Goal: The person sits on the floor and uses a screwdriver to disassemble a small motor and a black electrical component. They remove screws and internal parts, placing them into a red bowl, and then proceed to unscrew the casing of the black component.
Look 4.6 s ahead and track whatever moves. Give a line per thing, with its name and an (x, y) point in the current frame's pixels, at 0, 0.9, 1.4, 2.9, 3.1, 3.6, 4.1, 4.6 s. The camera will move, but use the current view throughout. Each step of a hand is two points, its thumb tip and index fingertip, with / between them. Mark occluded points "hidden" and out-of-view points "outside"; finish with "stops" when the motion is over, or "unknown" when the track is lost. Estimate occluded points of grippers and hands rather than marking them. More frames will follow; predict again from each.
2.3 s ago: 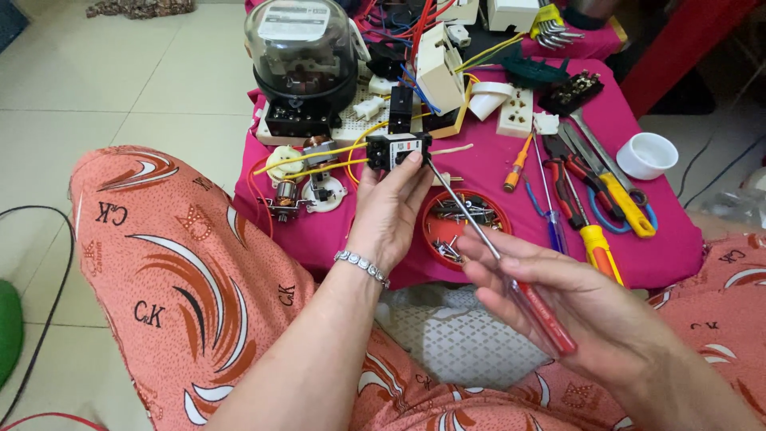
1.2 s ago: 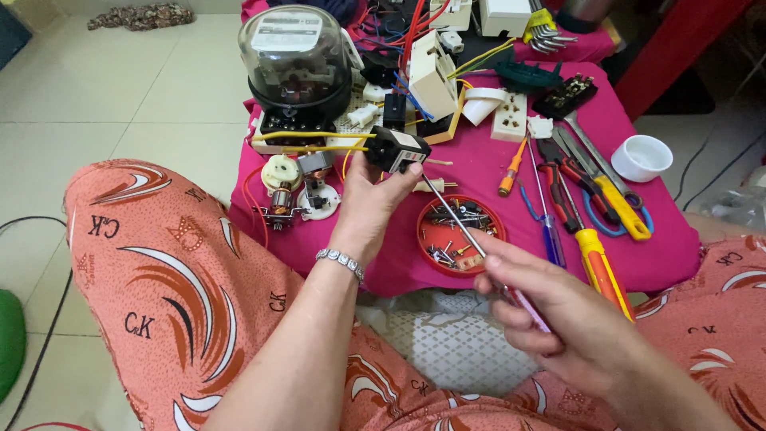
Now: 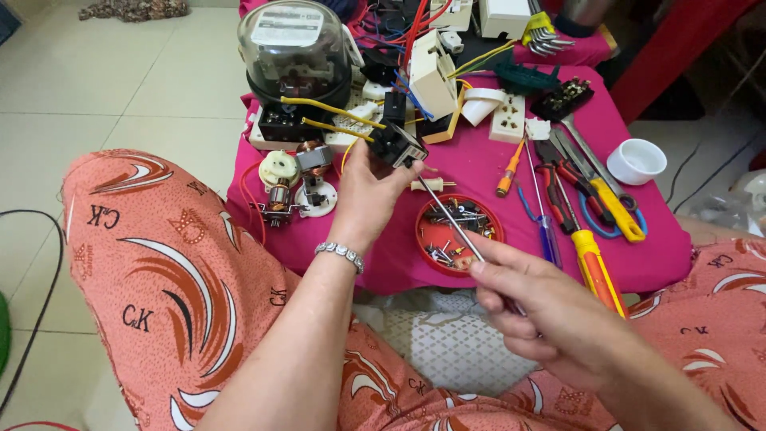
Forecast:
black circuit breaker with white label: (397, 146) (393, 144) (401, 146) (418, 154) (421, 156) (412, 155) (433, 176) (413, 163)
long screwdriver with red handle: (481, 259) (488, 263) (494, 251) (500, 275) (503, 275) (498, 251) (525, 218) (542, 227)
short pink wire piece: hidden hidden hidden hidden hidden hidden (461, 212) (488, 216)
short yellow wire: (336, 128) (332, 131) (345, 136) (363, 139) (368, 140) (347, 139) (365, 141) (343, 136)
left hand: (415, 166)/(393, 153) (412, 163)/(394, 145) (422, 167)/(400, 151) (439, 177)/(416, 154) (443, 181)/(419, 157) (433, 175)/(415, 159) (445, 186)/(438, 178) (427, 167)/(419, 166)
right hand: (481, 268)/(459, 239) (493, 255)/(471, 276) (489, 263)/(490, 271) (476, 260)/(476, 264) (486, 243)/(462, 258) (486, 251)/(492, 255) (491, 214)/(492, 201) (509, 227)/(515, 227)

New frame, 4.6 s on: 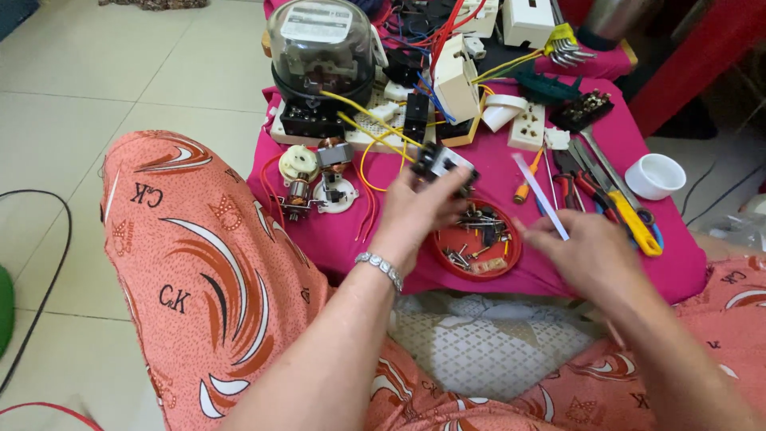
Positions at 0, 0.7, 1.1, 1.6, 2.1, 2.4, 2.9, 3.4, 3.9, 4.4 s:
black circuit breaker with white label: (444, 169) (416, 160) (415, 157) (420, 157) (428, 155) (439, 154) (445, 157) (448, 159) stops
long screwdriver with red handle: (566, 239) (571, 251) (527, 256) (518, 259) (514, 266) (518, 269) (524, 276) (520, 282) stops
short pink wire piece: (518, 225) (548, 212) stops
short yellow wire: (376, 138) (347, 160) (347, 161) (349, 160) (356, 160) (365, 154) (381, 151) stops
left hand: (460, 174)/(447, 172) (417, 151)/(426, 164) (426, 160)/(419, 157) (433, 165)/(424, 160) (441, 171)/(428, 154) (458, 178)/(428, 151) (458, 184)/(439, 159) (461, 187)/(443, 161) stops
right hand: (533, 238)/(537, 238) (556, 235)/(541, 226) (520, 252)/(499, 225) (508, 245)/(489, 228) (499, 257)/(496, 252) (507, 246)/(497, 256) (507, 250)/(496, 256) (508, 244)/(485, 257) (505, 245)/(480, 256) (503, 243)/(478, 252)

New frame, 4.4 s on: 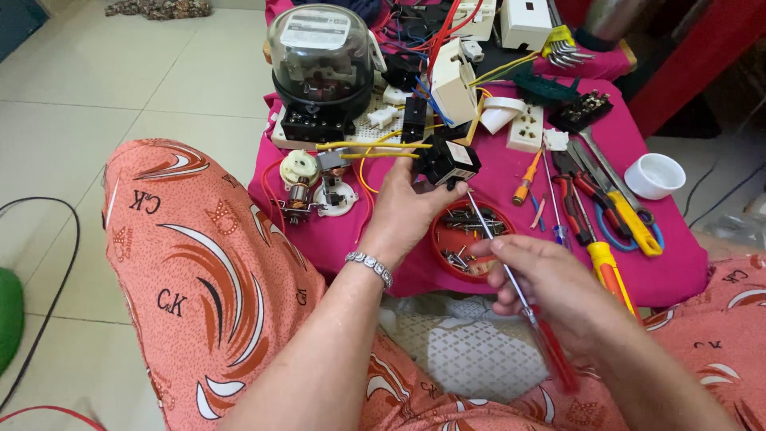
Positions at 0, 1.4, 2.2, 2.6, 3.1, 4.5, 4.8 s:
black circuit breaker with white label: (448, 162) (453, 165) (458, 165) (461, 169) (467, 175) (403, 151) (391, 147)
long screwdriver with red handle: (518, 289) (516, 301) (543, 301) (525, 312) (530, 319) (474, 275) (502, 270)
short yellow wire: (381, 154) (383, 159) (385, 159) (388, 158) (394, 160) (341, 148) (321, 123)
left hand: (459, 191)/(443, 163) (464, 195)/(448, 167) (466, 195)/(452, 165) (471, 199)/(456, 166) (479, 211)/(460, 168) (427, 170)/(401, 153) (416, 161)/(394, 150)
right hand: (498, 244)/(473, 254) (495, 241)/(469, 239) (517, 226)/(492, 220) (502, 235)/(472, 238) (499, 232)/(483, 238) (460, 280)/(437, 254) (495, 272)/(468, 254)

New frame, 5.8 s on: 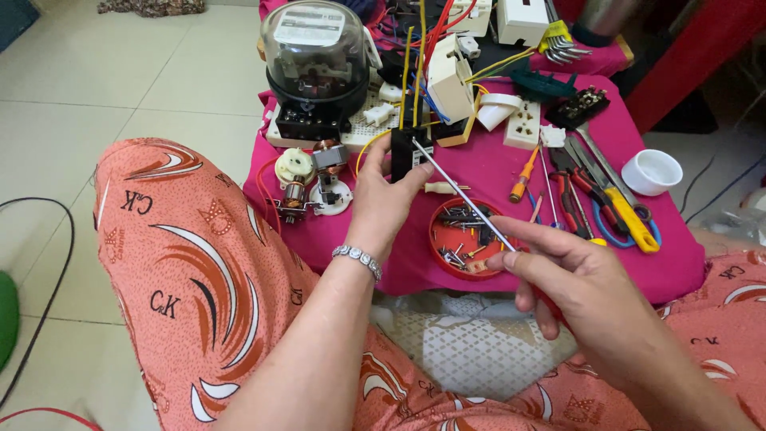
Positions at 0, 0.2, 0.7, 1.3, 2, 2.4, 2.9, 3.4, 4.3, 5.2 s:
short yellow wire: (406, 78) (412, 78) (415, 78) (425, 86) (408, 92) (421, 91) (420, 94) (415, 90) (417, 96) (403, 100)
left hand: (427, 170)/(399, 138) (429, 175)/(400, 138) (429, 173)/(407, 134) (431, 180)/(407, 139) (428, 178)/(414, 150) (428, 181)/(413, 148) (434, 182)/(422, 152) (428, 181)/(410, 141) (429, 183)/(421, 156) (427, 187)/(401, 159)
right hand: (513, 259)/(491, 226) (512, 253)/(491, 223) (541, 239)/(511, 246) (526, 245)/(495, 224) (529, 232)/(489, 218) (534, 234)/(494, 217) (528, 235)/(487, 218) (536, 234)/(495, 217) (521, 235)/(485, 209) (516, 242)/(476, 212)

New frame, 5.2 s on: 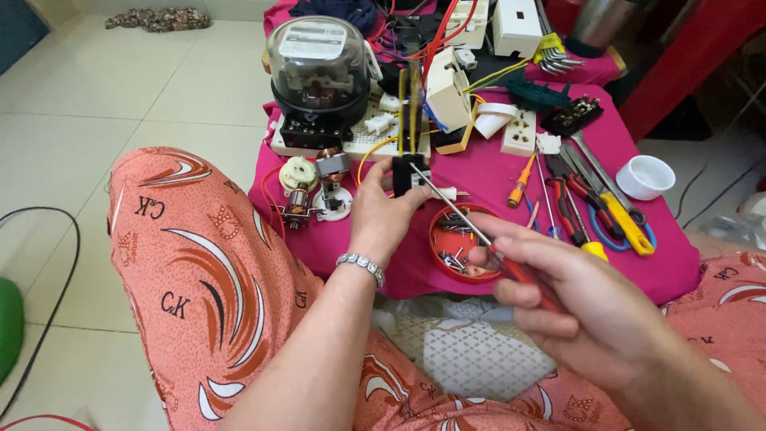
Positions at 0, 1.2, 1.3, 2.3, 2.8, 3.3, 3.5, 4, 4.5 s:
long screwdriver with red handle: (491, 244) (495, 239) (497, 239) (527, 226) (511, 237) (521, 239) (522, 237) (519, 251) (504, 252)
short yellow wire: (401, 110) (405, 109) (402, 107) (409, 101) (430, 98) (457, 117) (462, 119) (467, 134) (465, 142)
left hand: (425, 194)/(399, 166) (419, 193)/(401, 159) (419, 193)/(399, 157) (398, 159)/(390, 148) (403, 168)/(402, 144) (415, 183)/(410, 146) (418, 185)/(413, 147) (418, 199)/(419, 148) (417, 204)/(416, 156)
right hand: (510, 247)/(473, 218) (520, 234)/(478, 218) (524, 234)/(483, 226) (533, 240)/(516, 208) (514, 259)/(501, 222) (523, 259)/(505, 227) (525, 259)/(508, 224) (539, 245)/(515, 264) (507, 284)/(498, 239)

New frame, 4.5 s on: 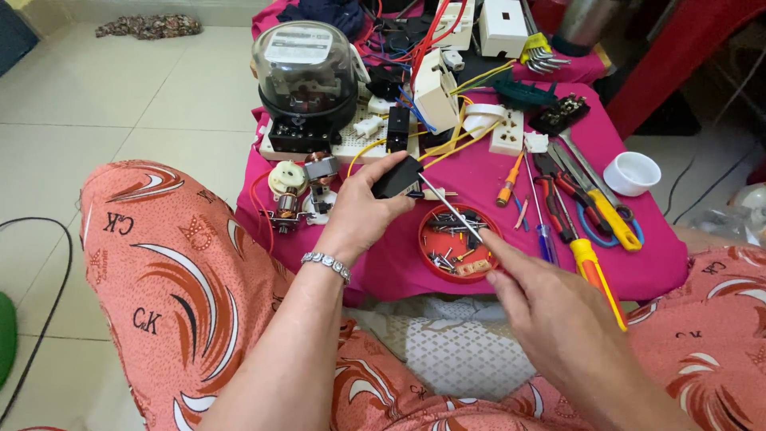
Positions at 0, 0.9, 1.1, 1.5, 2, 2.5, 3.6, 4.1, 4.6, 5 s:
black circuit breaker with white label: (397, 177) (395, 172) (395, 173) (396, 176) (398, 180) (400, 181) (439, 220) (405, 184) (402, 179) (399, 178)
long screwdriver with red handle: (493, 251) (504, 230) (508, 230) (512, 237) (501, 258) (494, 259) (564, 206) (566, 203) (541, 233) (508, 236)
short yellow wire: (454, 141) (440, 127) (442, 129) (444, 129) (451, 137) (452, 144) (500, 226) (541, 216) (533, 201) (533, 201)
left hand: (407, 204)/(405, 156) (407, 194)/(399, 152) (407, 195)/(400, 154) (407, 200)/(401, 156) (410, 205)/(405, 159) (420, 207)/(408, 159) (432, 249)/(454, 202) (412, 207)/(411, 164) (409, 191)/(391, 155) (411, 198)/(394, 155)
right hand: (496, 284)/(487, 238) (518, 267)/(497, 220) (525, 238)/(504, 232) (527, 249)/(518, 245) (493, 285)/(495, 267) (491, 275)/(493, 265) (535, 229)/(536, 226) (537, 222)/(550, 215) (536, 246)/(527, 227) (521, 241)/(499, 225)

